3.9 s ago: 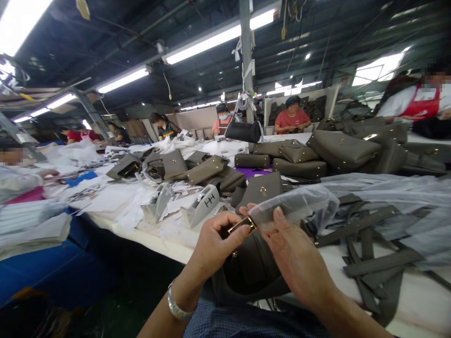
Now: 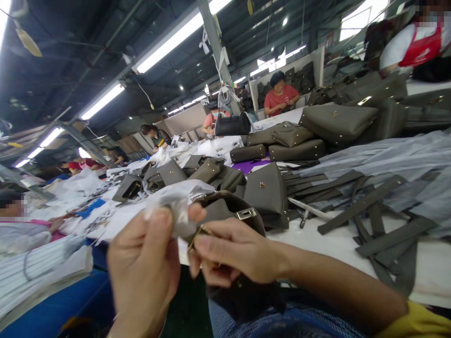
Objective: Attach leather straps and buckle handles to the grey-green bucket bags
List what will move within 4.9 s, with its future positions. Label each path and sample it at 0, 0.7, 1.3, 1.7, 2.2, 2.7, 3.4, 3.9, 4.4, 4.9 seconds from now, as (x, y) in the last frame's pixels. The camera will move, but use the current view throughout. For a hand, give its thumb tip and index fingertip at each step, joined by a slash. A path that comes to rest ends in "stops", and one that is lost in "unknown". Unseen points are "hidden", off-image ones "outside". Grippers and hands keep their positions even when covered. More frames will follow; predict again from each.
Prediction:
grey-green bucket bag: (236, 249) (251, 247) (253, 245) (249, 245) (247, 243) (248, 245) (246, 244) (241, 237) stops
plastic-wrapped leather strap with buckle: (180, 202) (222, 192) (223, 191) (224, 193) (222, 192) (223, 193) (223, 195) (224, 195) (226, 200) (230, 203)
right hand: (198, 242)/(201, 276) (237, 207)/(236, 223) (240, 210)/(241, 237) (247, 216)/(242, 229) (244, 218)/(240, 230) (243, 223)/(246, 238) (245, 222)/(238, 224) (248, 230)/(243, 203) (258, 237)/(250, 215) (265, 246)/(259, 238)

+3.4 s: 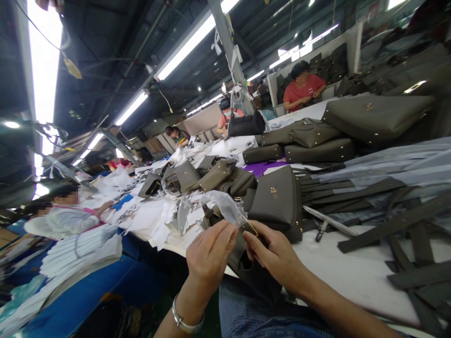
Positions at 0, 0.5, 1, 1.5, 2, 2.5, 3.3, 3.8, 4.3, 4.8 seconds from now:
grey-green bucket bag: (243, 258) (240, 249) (242, 252) (242, 251) (237, 252) (236, 251) (259, 265) (257, 254) (257, 249) (256, 246)
plastic-wrapped leather strap with buckle: (223, 204) (225, 203) (228, 208) (232, 211) (232, 213) (230, 209) (216, 210) (227, 217) (223, 209) (220, 208)
left hand: (233, 234)/(237, 228) (241, 239)/(243, 232) (244, 246)/(247, 238) (246, 254)/(250, 250) (208, 203)/(211, 186) (200, 202)/(198, 187) (272, 258)/(259, 250) (261, 257)/(254, 244) (258, 250)/(259, 240) (256, 247)/(255, 237)
right hand: (243, 234)/(238, 235) (248, 243)/(246, 212) (260, 250)/(253, 225) (267, 260)/(263, 250) (269, 256)/(267, 258) (270, 255)/(267, 255) (272, 262)/(269, 271) (275, 270)/(271, 263) (270, 263)/(267, 259) (266, 255)/(265, 256)

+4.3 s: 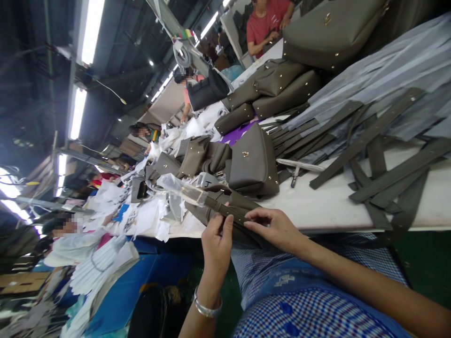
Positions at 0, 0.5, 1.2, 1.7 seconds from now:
grey-green bucket bag: (231, 216) (230, 214) (232, 215) (219, 215)
slim metal hand tool: (300, 166) (300, 166) (300, 166) (289, 165)
right hand: (245, 223)/(244, 221) (240, 218)/(241, 218) (247, 208)/(253, 214) (289, 168)/(292, 165)

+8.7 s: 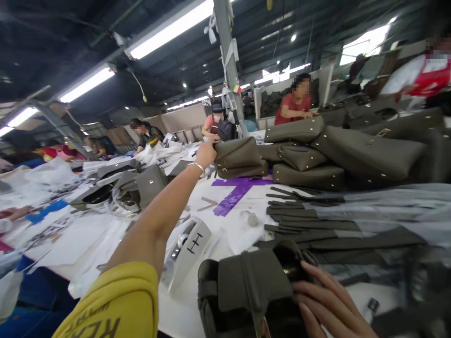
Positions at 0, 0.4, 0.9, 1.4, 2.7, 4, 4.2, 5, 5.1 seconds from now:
grey-green bucket bag with gold clasp: (254, 291) (262, 319) (246, 330) outside outside stops
grey-green leather bag: (238, 157) (275, 184) stops
left hand: (215, 150)/(216, 140) outside/(285, 296) (232, 333)/(251, 299) outside outside outside outside outside outside
right hand: (304, 307)/(291, 299) (314, 303)/(312, 261) (393, 311)/(372, 283) outside outside outside outside outside outside

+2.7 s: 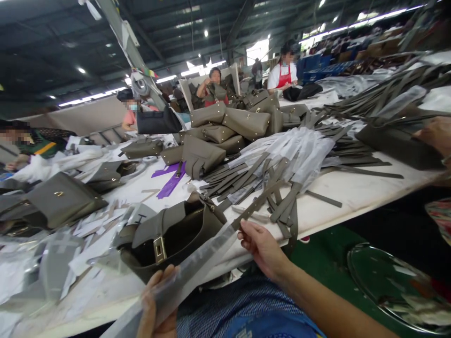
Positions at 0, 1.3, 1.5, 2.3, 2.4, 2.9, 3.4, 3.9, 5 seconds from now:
grey-green bucket bag with gold clasp: (173, 239) (173, 239) (173, 239) (173, 239) (173, 239) (173, 239) (173, 239) (191, 237) (195, 239)
plastic-sleeved leather strap: (204, 255) (233, 246) (230, 252) (228, 259) (224, 262) (205, 256) (136, 267) (131, 262) (140, 256)
left hand: (151, 284)/(160, 273) (193, 294)/(207, 268) (197, 290)/(202, 265) (205, 283)/(209, 279) (211, 277)/(217, 275) (200, 255)/(201, 278) (187, 200)/(176, 219) (193, 207)/(182, 220) (194, 211)/(183, 223)
right hand: (243, 220)/(242, 228) (242, 226)/(238, 223) (241, 232)/(235, 229) (239, 236)/(234, 238) (230, 250)/(224, 252) (216, 236)/(204, 238) (202, 204)/(195, 199) (195, 218)/(199, 210) (194, 221)/(197, 214)

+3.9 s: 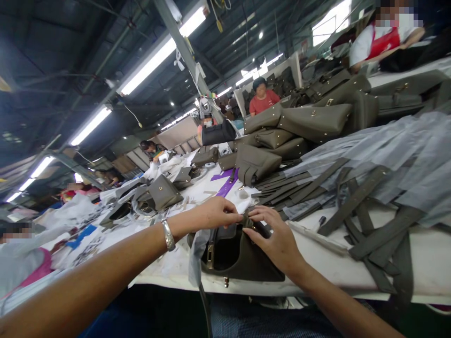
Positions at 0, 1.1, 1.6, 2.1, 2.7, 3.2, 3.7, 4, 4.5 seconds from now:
grey-green bucket bag with gold clasp: (243, 249) (247, 252) (250, 252) (248, 254) (247, 253) (248, 254) (249, 254) (248, 260) (246, 260)
plastic-sleeved leather strap: (197, 253) (203, 251) (205, 253) (205, 257) (205, 260) (208, 263) (208, 270) (210, 281) (207, 285)
left hand: (245, 218)/(234, 228) (245, 223)/(236, 231) (246, 222)/(238, 232) (247, 225)/(237, 233) (249, 225)/(240, 233) (252, 223)/(241, 234) (252, 226)/(247, 226) (259, 249)/(258, 233) (258, 245)/(254, 233)
right hand: (247, 229)/(251, 222) (245, 231)/(248, 225) (248, 231)/(251, 224) (247, 233)/(250, 225) (248, 233)/(249, 222) (250, 234)/(249, 225) (254, 236)/(252, 222) (259, 239)/(255, 235) (260, 234)/(260, 242)

